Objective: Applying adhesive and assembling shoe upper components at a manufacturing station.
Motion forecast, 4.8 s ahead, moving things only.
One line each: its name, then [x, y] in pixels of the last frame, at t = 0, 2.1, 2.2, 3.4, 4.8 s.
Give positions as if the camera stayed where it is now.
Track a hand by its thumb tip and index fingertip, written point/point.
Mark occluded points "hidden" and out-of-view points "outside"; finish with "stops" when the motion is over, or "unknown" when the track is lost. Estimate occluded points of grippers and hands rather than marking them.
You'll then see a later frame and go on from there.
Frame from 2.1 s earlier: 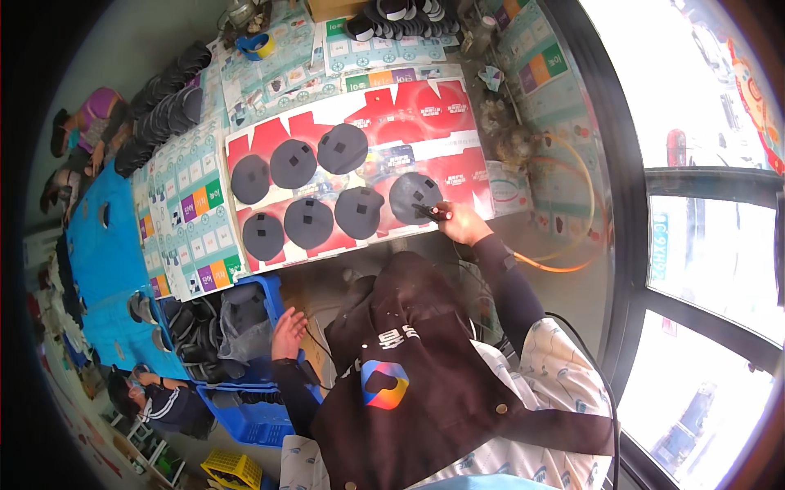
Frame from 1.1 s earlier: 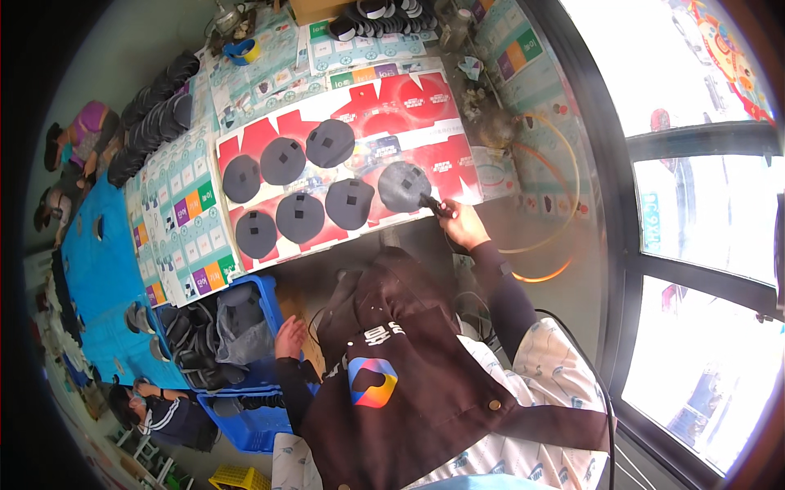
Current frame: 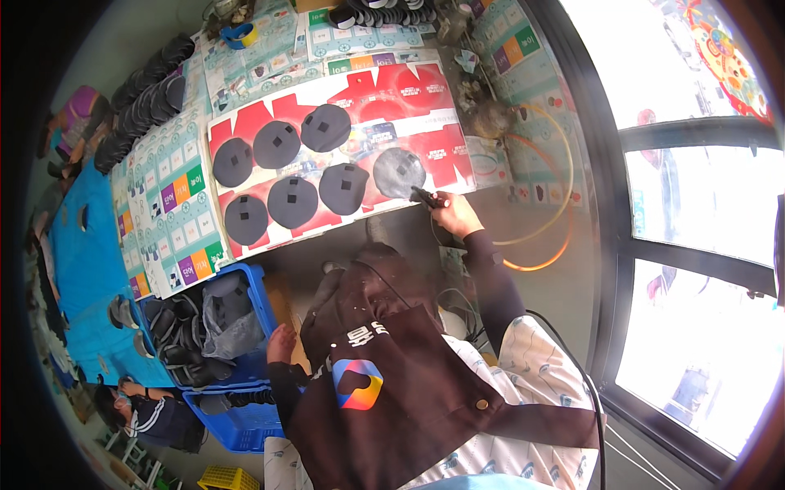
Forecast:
black adhesive spray gun with red knob: [428, 198] [376, 196] [374, 197] [298, 208] [312, 211]
left hand: [280, 328]/[282, 322] [277, 334]/[281, 329] [277, 334]/[281, 328] [289, 351]/[292, 346] [288, 348]/[292, 343]
right hand: [433, 203]/[432, 200] [382, 203]/[380, 197] [384, 203]/[381, 194] [304, 211]/[301, 202] [317, 210]/[315, 205]

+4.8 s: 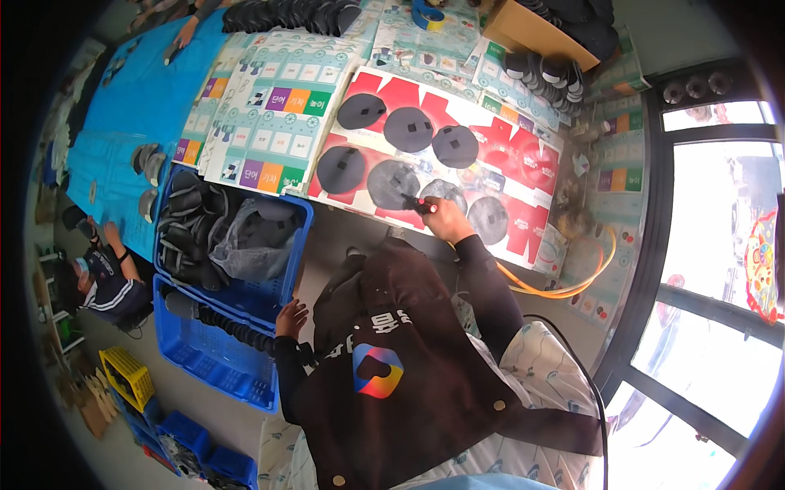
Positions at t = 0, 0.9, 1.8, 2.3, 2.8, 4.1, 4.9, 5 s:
black adhesive spray gun with red knob: [418, 205] [397, 177] [427, 177] [431, 179] [374, 167] [381, 165] [363, 177] [366, 166]
left hand: [293, 299]/[298, 296] [300, 308]/[305, 304] [365, 161]/[373, 148] [346, 168]/[348, 159] [308, 214]/[315, 210] [267, 277]/[270, 268] [268, 283]/[271, 274] [267, 283]/[270, 274]
right hand: [425, 207]/[422, 201] [399, 192]/[399, 179] [427, 187]/[428, 180] [430, 189]/[433, 181] [377, 174]/[376, 165] [387, 169]/[386, 163] [370, 176]/[369, 172] [373, 169]/[372, 168]

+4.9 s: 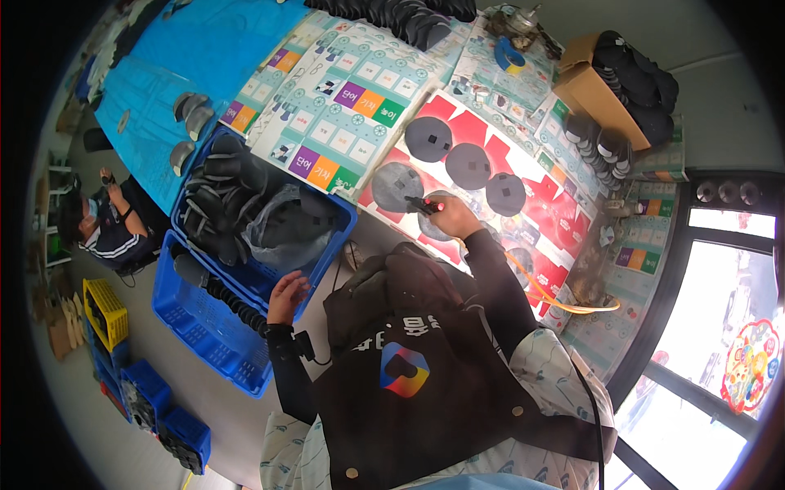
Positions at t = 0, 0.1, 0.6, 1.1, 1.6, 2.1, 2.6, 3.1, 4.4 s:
black adhesive spray gun with red knob: [423, 206] [429, 196] [443, 203] [462, 151] [452, 150] [461, 159] [462, 154] [456, 167] [482, 174]
left hand: [296, 278]/[299, 270] [294, 279]/[298, 270] [295, 278]/[299, 269] [294, 277]/[297, 269] [294, 280]/[296, 272] [297, 280]/[300, 271] [299, 278]/[302, 269] [301, 282]/[304, 274] [310, 244]/[317, 240]
right hand: [431, 207]/[429, 202] [435, 201]/[433, 199] [448, 210]/[447, 200] [464, 152]/[466, 152] [456, 151]/[454, 146] [466, 158]/[465, 154] [462, 156]/[465, 155] [460, 168]/[460, 160] [485, 178]/[485, 180]

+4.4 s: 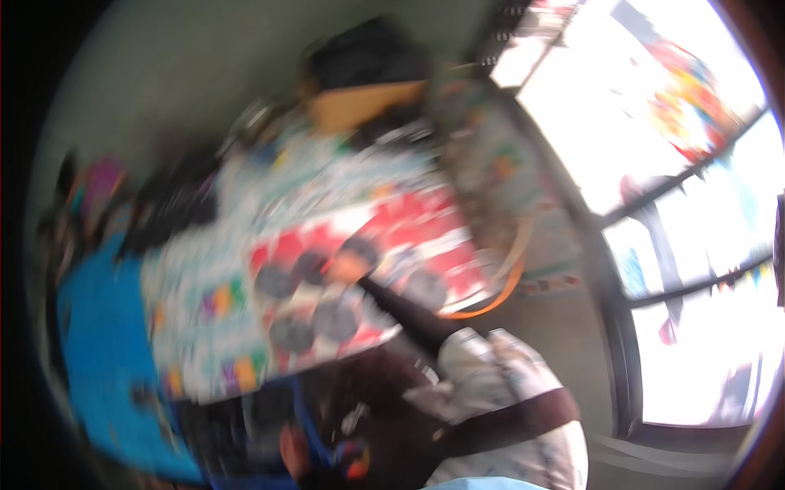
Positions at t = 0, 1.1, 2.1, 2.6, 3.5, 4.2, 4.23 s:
black adhesive spray gun with red knob: [325, 268] [337, 263] [345, 270] [359, 269] [359, 262] [326, 259] [326, 262]
left hand: [287, 425]/[285, 419] [345, 308]/[355, 304] [351, 309]/[361, 306] [357, 309]/[367, 307] [268, 379]/[273, 370] [290, 429]/[289, 422] [290, 428]/[289, 420]
right hand: [329, 269]/[332, 268] [347, 268]/[350, 269] [350, 281]/[357, 279] [363, 276]/[373, 285] [363, 268]/[367, 268] [330, 258]/[335, 258] [330, 262]/[334, 261]

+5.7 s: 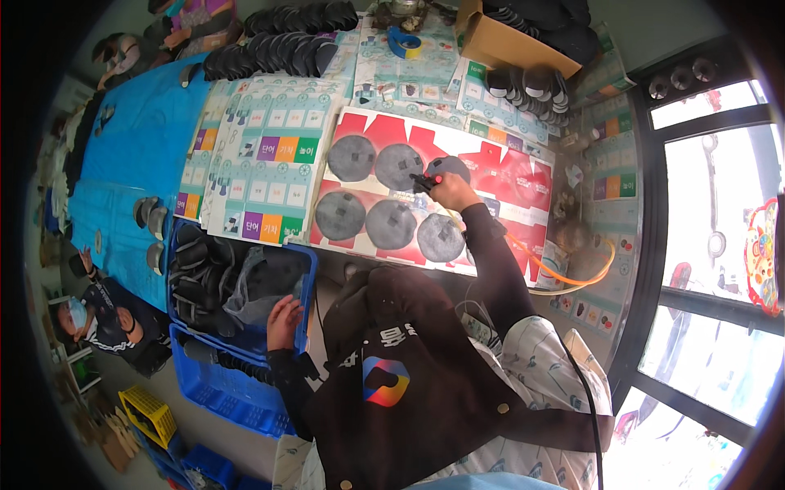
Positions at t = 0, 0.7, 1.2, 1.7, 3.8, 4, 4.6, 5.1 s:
black adhesive spray gun with red knob: [426, 183] [439, 177] [461, 189] [481, 211] [474, 186] [465, 184] [472, 187] [478, 187]
left hand: [286, 303]/[289, 294] [296, 282]/[289, 264] [343, 427]/[333, 481] [482, 429]/[564, 446] [304, 319]/[300, 313] [303, 313]/[297, 307] [305, 310]/[300, 304] [310, 303]/[305, 298]
right hand: [431, 181]/[431, 177] [444, 187]/[439, 185] [467, 197]/[462, 194] [479, 216]/[477, 205] [476, 188]/[475, 188] [467, 186]/[470, 184] [480, 187]/[477, 185] [477, 192]/[480, 189]

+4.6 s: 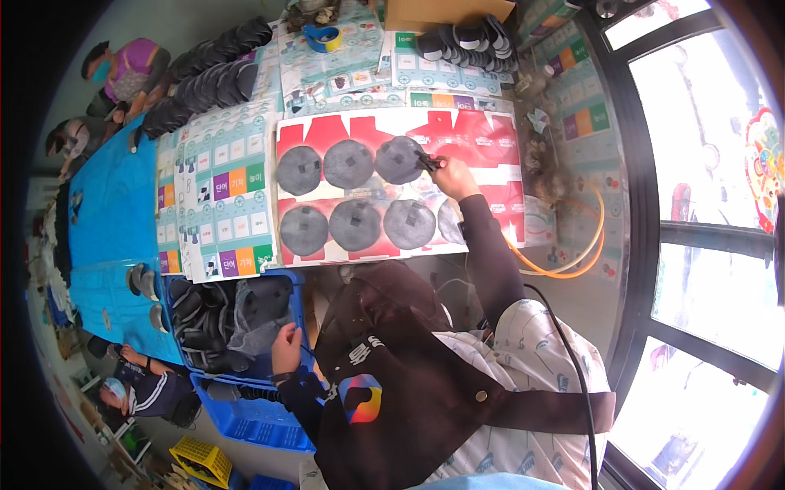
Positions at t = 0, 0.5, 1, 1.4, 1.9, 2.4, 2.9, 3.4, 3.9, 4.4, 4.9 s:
black adhesive spray gun with red knob: [428, 163] [434, 162] [423, 175] [442, 166] [458, 172] [514, 207] [515, 219] stops
left hand: [297, 327]/[293, 322] [300, 320]/[295, 315] [306, 322]/[300, 316] [308, 319]/[303, 312] [310, 304]/[306, 298] [320, 268]/[313, 256] [393, 228]/[394, 219] [398, 443]/[391, 440] [279, 380]/[285, 380] [273, 308]/[271, 302] [328, 206]/[322, 202]
right hand: [437, 160]/[435, 159] [435, 167]/[438, 163] [433, 173]/[431, 168] [451, 168]/[448, 167] [458, 180]/[461, 173] [511, 217]/[524, 205] [704, 258]/[711, 264] [630, 443]/[658, 400] [324, 418]/[324, 407] [357, 257]/[362, 248] [382, 211]/[385, 209]

